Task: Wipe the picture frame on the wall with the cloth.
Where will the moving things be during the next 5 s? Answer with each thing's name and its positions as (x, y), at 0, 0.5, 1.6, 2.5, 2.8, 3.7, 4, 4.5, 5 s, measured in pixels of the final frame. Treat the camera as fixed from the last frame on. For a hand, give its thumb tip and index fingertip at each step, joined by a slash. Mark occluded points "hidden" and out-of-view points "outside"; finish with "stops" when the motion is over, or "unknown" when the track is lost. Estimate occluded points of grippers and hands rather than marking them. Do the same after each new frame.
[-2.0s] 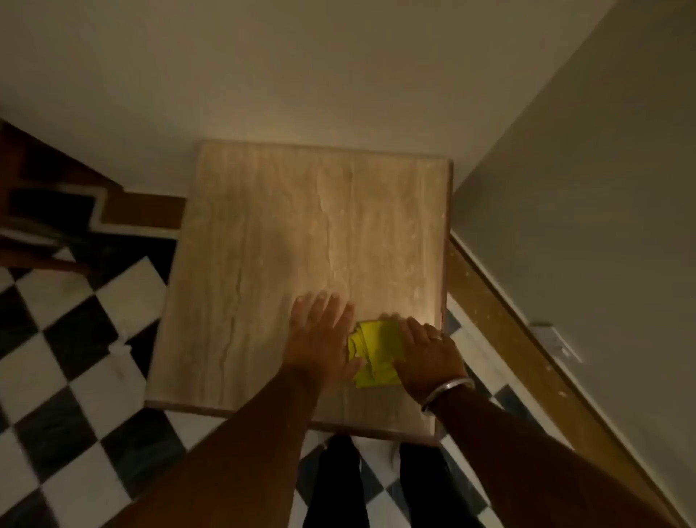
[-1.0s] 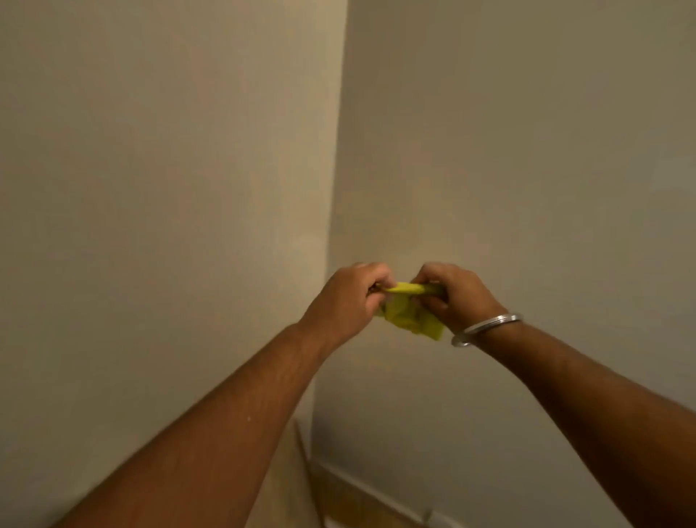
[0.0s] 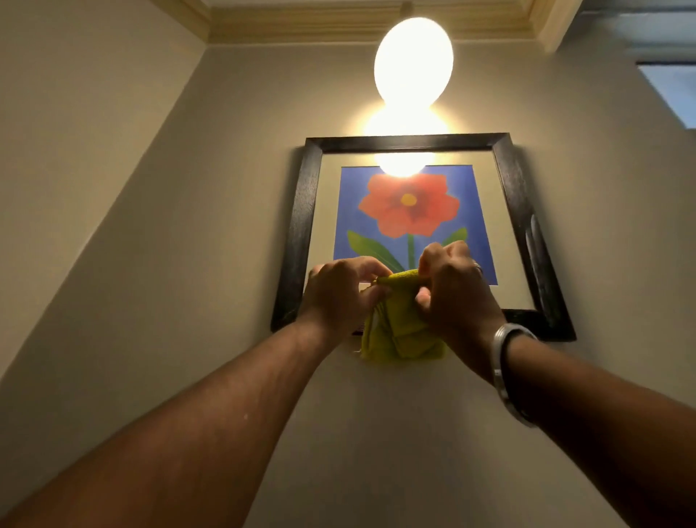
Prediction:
yellow cloth: (403, 316) (391, 304) (429, 323) (477, 319) (444, 329) (500, 306) (476, 319) (511, 227) (553, 323)
left hand: (395, 287)/(392, 279) (329, 284)/(317, 233) (354, 315)/(353, 255) (357, 318)/(356, 259) (356, 319)/(355, 260) (358, 321)/(358, 263) (424, 323)/(420, 266) (455, 328)/(450, 273) (457, 328)/(450, 273)
right hand: (429, 288)/(427, 274) (369, 317)/(388, 276) (413, 348)/(412, 308) (452, 339)/(451, 295) (431, 339)/(427, 296) (490, 324)/(475, 281) (475, 336)/(459, 289) (525, 231)/(506, 195) (559, 312)/(533, 280)

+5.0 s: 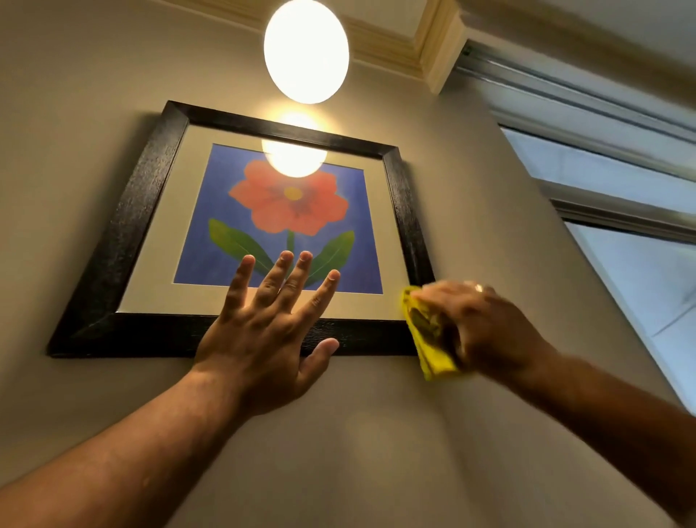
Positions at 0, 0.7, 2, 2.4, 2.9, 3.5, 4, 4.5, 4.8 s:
yellow cloth: (433, 332) (416, 263) (383, 220) (412, 301) (385, 195) (427, 355) (388, 198) (414, 345) (434, 316)
left hand: (333, 339)/(330, 273) (330, 340)/(327, 276) (325, 342)/(320, 277) (331, 341)/(325, 274) (330, 340)/(320, 272) (328, 342)/(323, 275) (325, 340)/(318, 272) (324, 341)/(305, 268) (326, 341)/(314, 271)
right hand: (439, 319)/(415, 285) (416, 243)/(408, 230) (374, 216)/(369, 198) (417, 316)/(402, 275) (381, 193)/(381, 170) (420, 369)/(410, 312) (382, 197)/(394, 173) (402, 351)/(407, 307) (434, 322)/(432, 279)

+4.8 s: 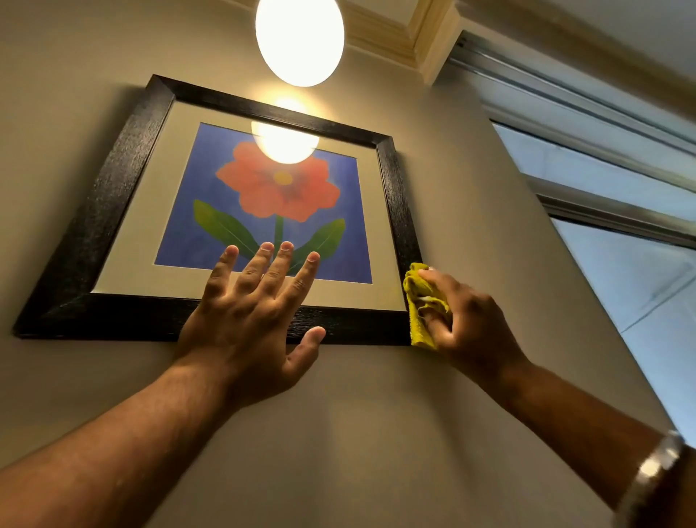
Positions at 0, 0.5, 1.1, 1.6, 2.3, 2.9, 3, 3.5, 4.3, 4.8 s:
yellow cloth: (426, 306) (413, 250) (378, 204) (421, 316) (254, 324) (378, 324) (303, 311) (358, 341) (417, 328) (423, 339)
left hand: (319, 329)/(307, 258) (320, 329)/(310, 255) (322, 330)/(311, 258) (315, 331)/(302, 259) (147, 312)/(135, 231) (148, 315)/(144, 234) (149, 315)/(145, 234) (151, 311)/(157, 238) (152, 315)/(151, 245) (144, 344)/(156, 253)
right hand: (426, 311)/(425, 268) (407, 263)/(397, 234) (382, 216)/(371, 198) (408, 336)/(398, 292) (267, 330)/(269, 302) (352, 315)/(355, 291) (275, 314)/(275, 289) (336, 374)/(335, 323) (429, 339)/(395, 295) (432, 323)/(425, 277)

